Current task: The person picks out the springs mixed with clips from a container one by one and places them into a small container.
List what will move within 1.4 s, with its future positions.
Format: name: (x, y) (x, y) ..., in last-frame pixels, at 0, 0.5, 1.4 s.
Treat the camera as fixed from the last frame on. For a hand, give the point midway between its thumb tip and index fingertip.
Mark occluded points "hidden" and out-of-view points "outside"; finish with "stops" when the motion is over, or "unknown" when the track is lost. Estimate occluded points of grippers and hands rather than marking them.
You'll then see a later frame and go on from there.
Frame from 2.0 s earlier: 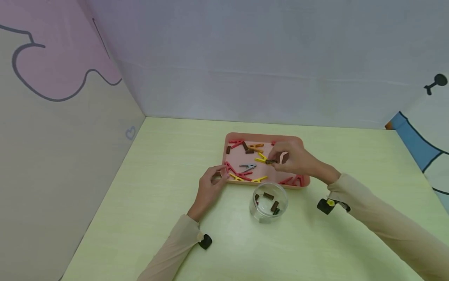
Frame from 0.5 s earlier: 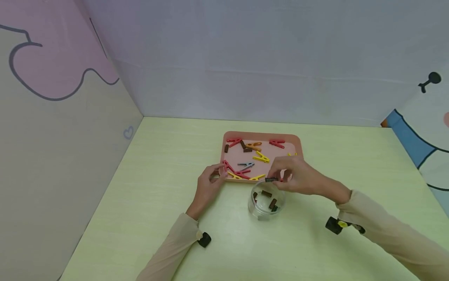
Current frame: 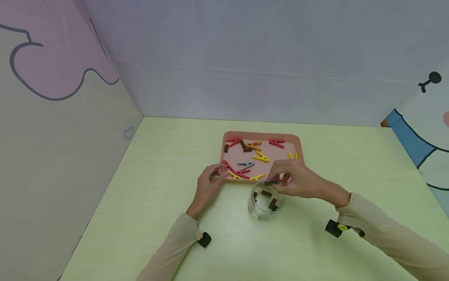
dark metal coil spring: (271, 183) (269, 187) (260, 197)

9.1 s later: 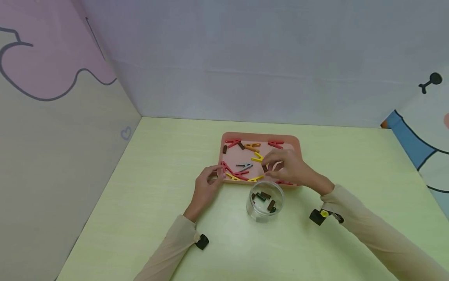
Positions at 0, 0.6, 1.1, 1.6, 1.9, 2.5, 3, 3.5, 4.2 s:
short brown spring: (265, 169) (266, 172) (268, 176) (268, 184) (268, 188) (266, 194) (261, 197) (256, 200) (256, 200)
right hand: (262, 170) (263, 175) (265, 179) (266, 187) (265, 191) (262, 199) (261, 204) (260, 194) (255, 171)

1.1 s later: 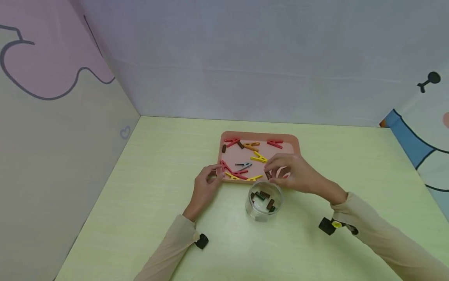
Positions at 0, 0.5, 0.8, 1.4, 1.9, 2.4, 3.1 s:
short brown spring: (268, 175) (268, 183) (268, 187) (266, 194) (261, 197) (256, 199) (256, 199)
right hand: (265, 179) (266, 187) (265, 191) (262, 199) (261, 203) (260, 194) (255, 170)

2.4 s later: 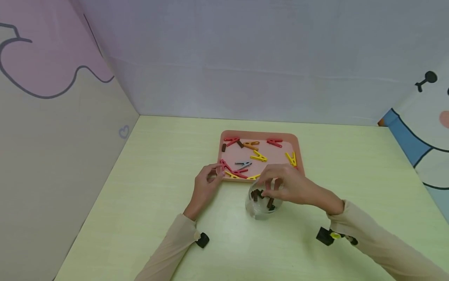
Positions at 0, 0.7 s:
right hand: (258, 191) (254, 168)

